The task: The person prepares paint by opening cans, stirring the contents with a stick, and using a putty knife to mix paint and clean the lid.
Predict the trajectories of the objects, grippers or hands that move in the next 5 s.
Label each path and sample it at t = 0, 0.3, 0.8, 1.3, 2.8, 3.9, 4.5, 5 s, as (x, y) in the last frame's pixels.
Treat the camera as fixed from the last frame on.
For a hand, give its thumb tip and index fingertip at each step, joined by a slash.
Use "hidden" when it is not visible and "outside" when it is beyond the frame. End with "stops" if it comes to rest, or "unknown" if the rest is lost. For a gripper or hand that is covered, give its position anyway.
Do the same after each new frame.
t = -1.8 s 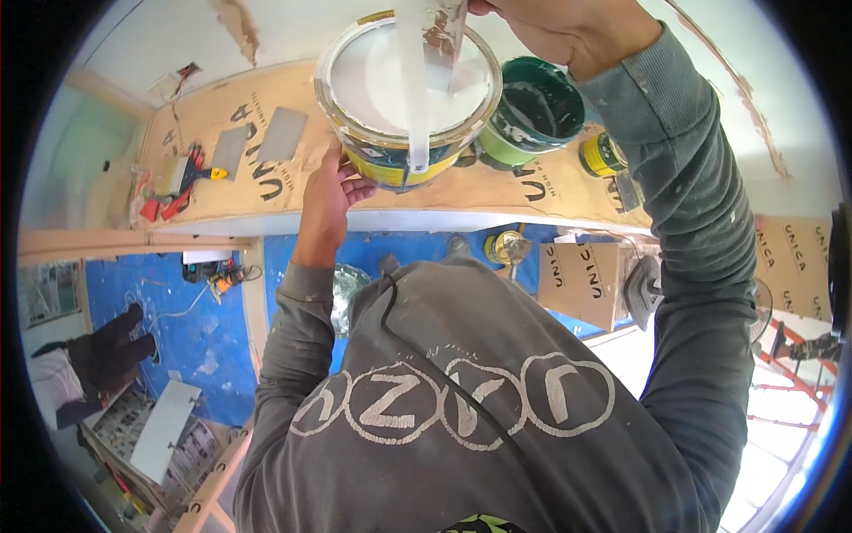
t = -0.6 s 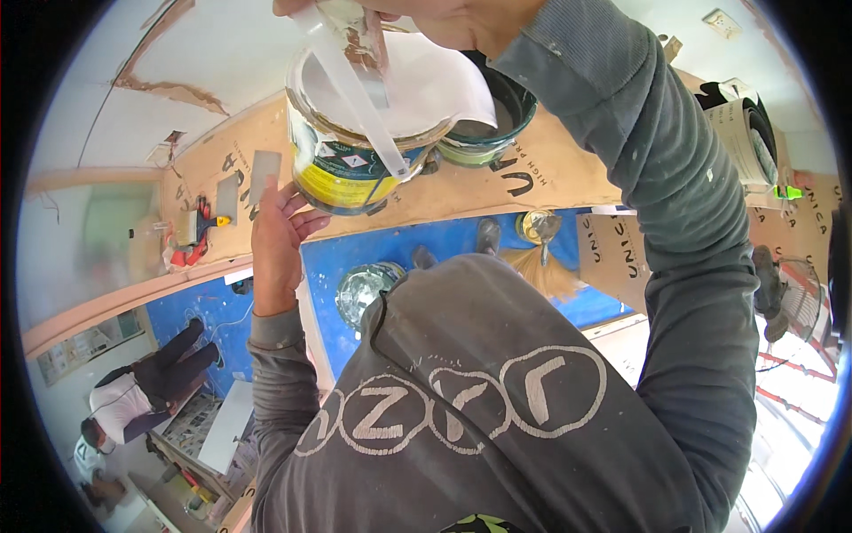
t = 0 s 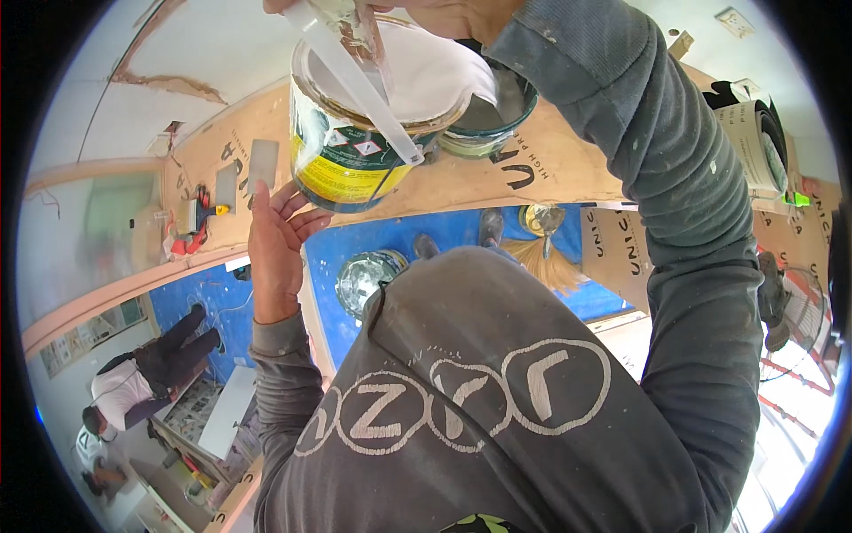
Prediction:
yellow and green paint can: (373, 120) (366, 126) (364, 127) (366, 117) (352, 99) (321, 90) (226, 215) (235, 218)
wooden stirring stick: (365, 40) (357, 49) (357, 46) (359, 37) (328, 18) (219, 73) (202, 200) (211, 177)
left hand: (256, 188)/(303, 187) (253, 192)/(300, 192) (247, 194)/(296, 191) (243, 190)/(293, 185) (235, 176)/(295, 165) (270, 146)/(337, 130) (245, 216)/(273, 202) (247, 217)/(267, 207)
right hand: outside/(309, 10) (269, 1)/(307, 23) outside/(315, 20) outside/(305, 6) outside unknown

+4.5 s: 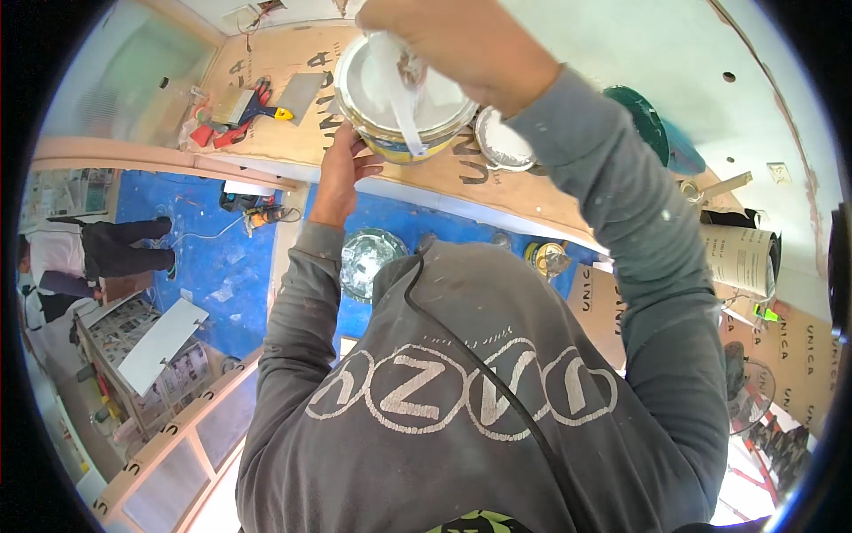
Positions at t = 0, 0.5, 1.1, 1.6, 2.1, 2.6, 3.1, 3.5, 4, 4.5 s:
yellow and green paint can: (403, 101) (382, 114) (378, 112) (393, 111) stops
wooden stirring stick: (411, 64) (384, 55) (394, 71) (401, 48) (389, 58) (401, 56) (410, 76) (407, 70) (400, 71) (391, 56)
round paint can lid: (506, 139) (506, 139) (506, 139) (506, 139) (506, 139) (506, 139) (508, 137) (515, 137) (475, 161) (327, 221)
left hand: (344, 123)/(370, 128) (334, 128)/(353, 131) (316, 120)/(324, 121) (335, 149)/(353, 143) (355, 170)/(363, 157) (364, 177)/(376, 165) (477, 138)/(489, 148) (493, 138)/(497, 144) (446, 178)/(454, 178) (294, 259)/(300, 252)
right hand: (374, 24)/(382, 35) (351, 61)/(373, 81) (371, 101)/(382, 88) (384, 69)/(398, 52) (368, 79)/(382, 66) (371, 73)/(393, 67) (381, 57)/(394, 44) (378, 51)/(403, 34) (373, 54)/(395, 37) (372, 55)/(389, 37)

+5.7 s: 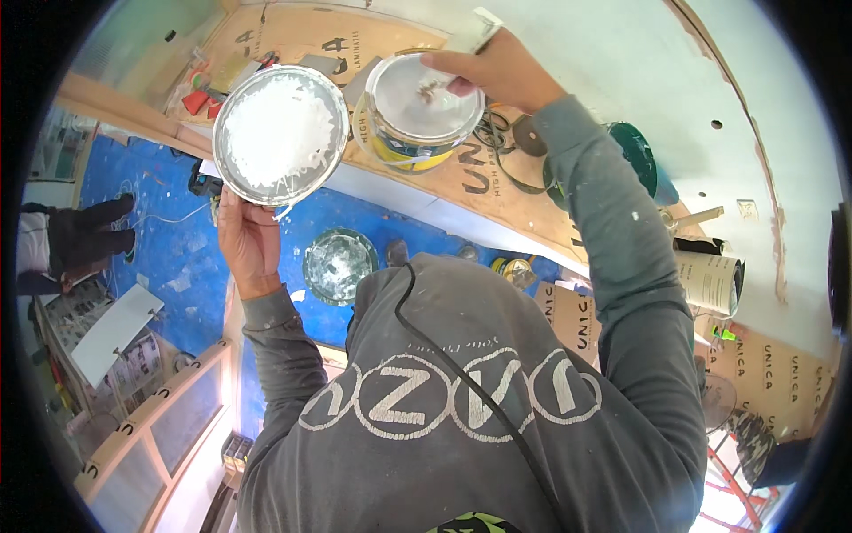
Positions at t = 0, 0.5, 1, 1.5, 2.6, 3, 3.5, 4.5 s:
wooden stirring stick: (459, 56) (457, 59) (456, 55) (446, 50) (457, 57) (456, 49) (455, 44) (497, 31)
round paint can lid: (280, 136) (294, 126) (312, 105) (304, 107) (306, 107) (309, 107) (310, 108) (297, 112)
left hand: (226, 191)/(238, 162) (230, 182)/(243, 154) (235, 158)/(253, 135) (230, 164)/(245, 135) (233, 171)/(249, 140) (232, 168)/(245, 137) (234, 167)/(250, 137) (235, 167)/(243, 141)
right hand: (427, 56)/(441, 58) (426, 65)/(443, 63) (431, 59)/(450, 65) (425, 48)/(442, 56) (433, 53)/(461, 65) (432, 41)/(461, 41) (431, 38)/(452, 31) outside

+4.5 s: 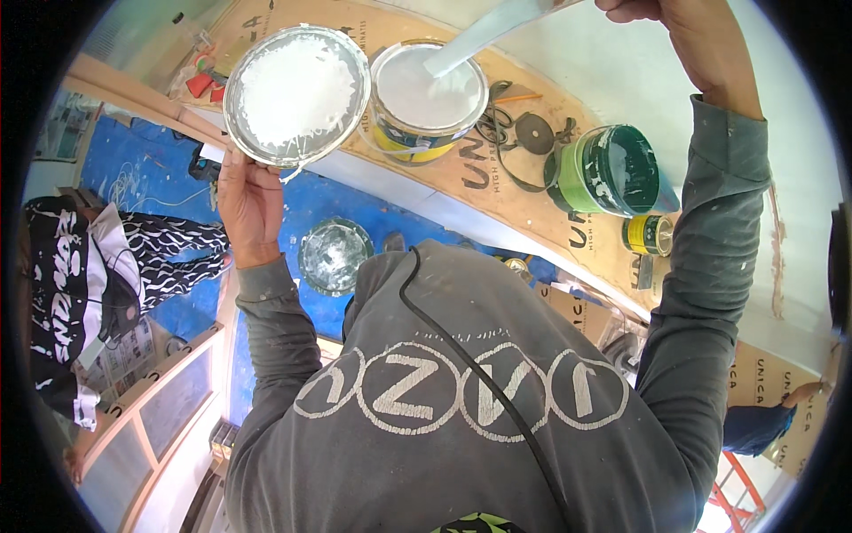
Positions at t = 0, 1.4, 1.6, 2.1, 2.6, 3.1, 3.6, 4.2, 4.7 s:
wooden stirring stick: (503, 23) (460, 55) (446, 34) (471, 49) (456, 59) (432, 54) (426, 43) (438, 39) (459, 41)
round paint can lid: (296, 96) (291, 113) (295, 115) (292, 118) (298, 111) (303, 107) (310, 106) (301, 112) (302, 113)
left hand: (233, 150)/(243, 123) (228, 170)/(243, 145) (231, 169)/(246, 144) (232, 173)/(245, 148) (234, 165)/(245, 139) stops
right hand: outside (437, 57)/(463, 53) (424, 36)/(444, 37) (448, 43)/(465, 40) (431, 61)/(451, 65) (413, 63)/(433, 59) (400, 57)/(422, 50) (424, 34)/(437, 40) (437, 44)/(453, 46)

